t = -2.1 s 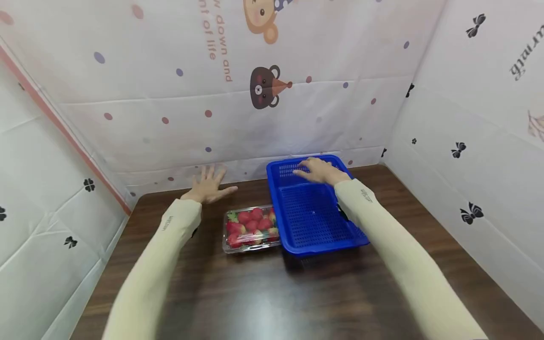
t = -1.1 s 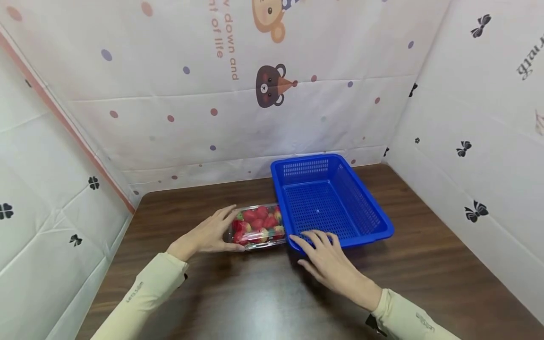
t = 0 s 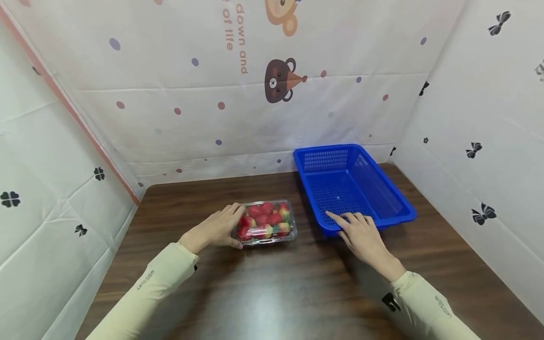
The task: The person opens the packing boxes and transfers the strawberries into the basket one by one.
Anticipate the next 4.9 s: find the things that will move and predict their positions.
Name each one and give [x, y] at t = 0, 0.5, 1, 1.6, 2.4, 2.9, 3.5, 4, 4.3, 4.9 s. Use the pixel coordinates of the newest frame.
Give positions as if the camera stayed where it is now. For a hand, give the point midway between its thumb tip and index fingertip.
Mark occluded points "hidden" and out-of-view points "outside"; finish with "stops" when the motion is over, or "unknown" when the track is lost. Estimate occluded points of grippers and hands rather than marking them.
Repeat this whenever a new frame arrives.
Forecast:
clear plastic strawberry box: [267, 222] [265, 223] [264, 221] [264, 219] [264, 215] [264, 207] [265, 201] stops
left hand: [245, 234] [239, 245] [239, 244] [237, 240] [241, 238] [240, 229] [238, 213] [242, 204] stops
right hand: [334, 224] [288, 244] [289, 225] [287, 227] [283, 220] [281, 213] [282, 208] [282, 209] [282, 208] [311, 192]

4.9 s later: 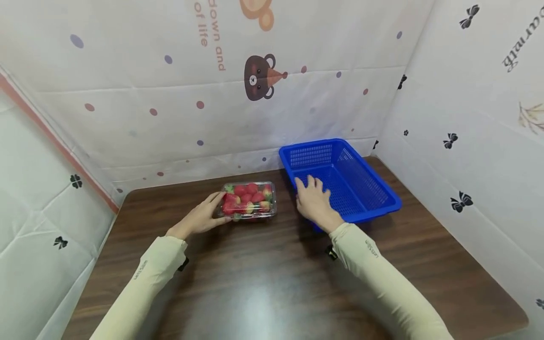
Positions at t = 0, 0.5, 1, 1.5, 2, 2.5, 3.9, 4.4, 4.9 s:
blue plastic basket: [337, 182] [344, 183] [351, 181] stops
right hand: [296, 190] [308, 188] [313, 184] [275, 210] [272, 210] [271, 214] [273, 185] [266, 184] [264, 197]

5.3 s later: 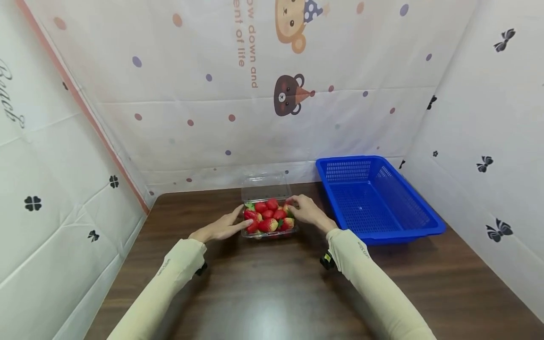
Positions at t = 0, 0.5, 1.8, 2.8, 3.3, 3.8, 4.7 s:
large strawberry with green leaves: hidden hidden [283, 207] [314, 163] [344, 165] [345, 200] [337, 200]
right hand: [288, 207] [289, 208] [286, 208] [313, 161] [344, 163] [350, 195] [340, 194]

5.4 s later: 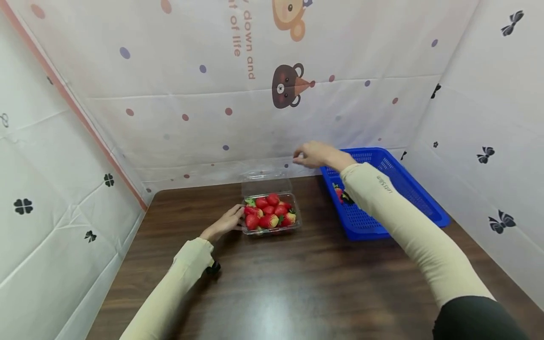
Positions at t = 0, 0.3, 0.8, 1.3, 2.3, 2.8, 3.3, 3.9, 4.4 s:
red strawberry: [280, 210] [280, 210] [280, 209] [280, 208] [343, 146] [354, 186] [349, 193] stops
right hand: [296, 162] [282, 196] [279, 215] [279, 211] [343, 150] [357, 186] [352, 193] [347, 162] [299, 155]

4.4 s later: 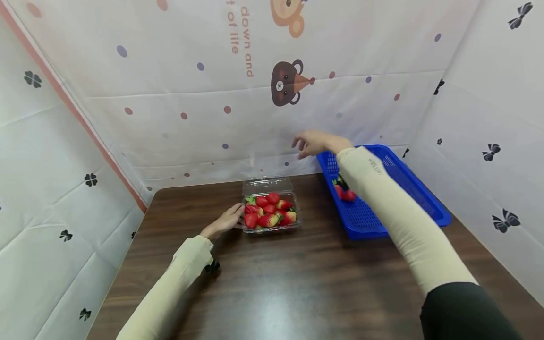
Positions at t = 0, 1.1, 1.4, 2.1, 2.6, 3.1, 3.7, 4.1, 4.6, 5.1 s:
small round red strawberry: [273, 197] [273, 195] [272, 184] [335, 123] [355, 168] [348, 184] stops
right hand: [298, 153] [274, 202] [274, 190] [334, 126] [356, 171] [350, 187] [346, 149] [308, 150] [289, 219] [288, 219]

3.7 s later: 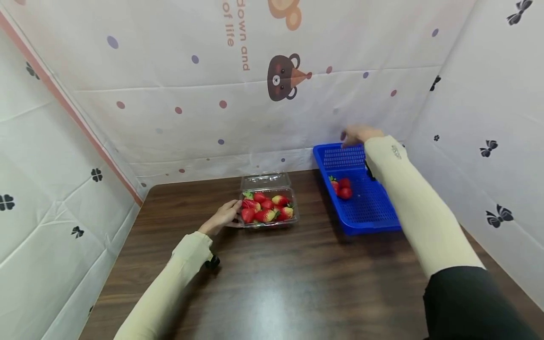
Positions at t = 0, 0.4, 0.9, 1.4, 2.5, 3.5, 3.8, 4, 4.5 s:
red strawberry with yellowish top: [286, 213] [286, 213] [285, 214] [285, 213] [375, 178] [370, 190] stops
right hand: [343, 146] [304, 146] [284, 216] [283, 216] [383, 182] [369, 182] [342, 154] [308, 164] [263, 223]

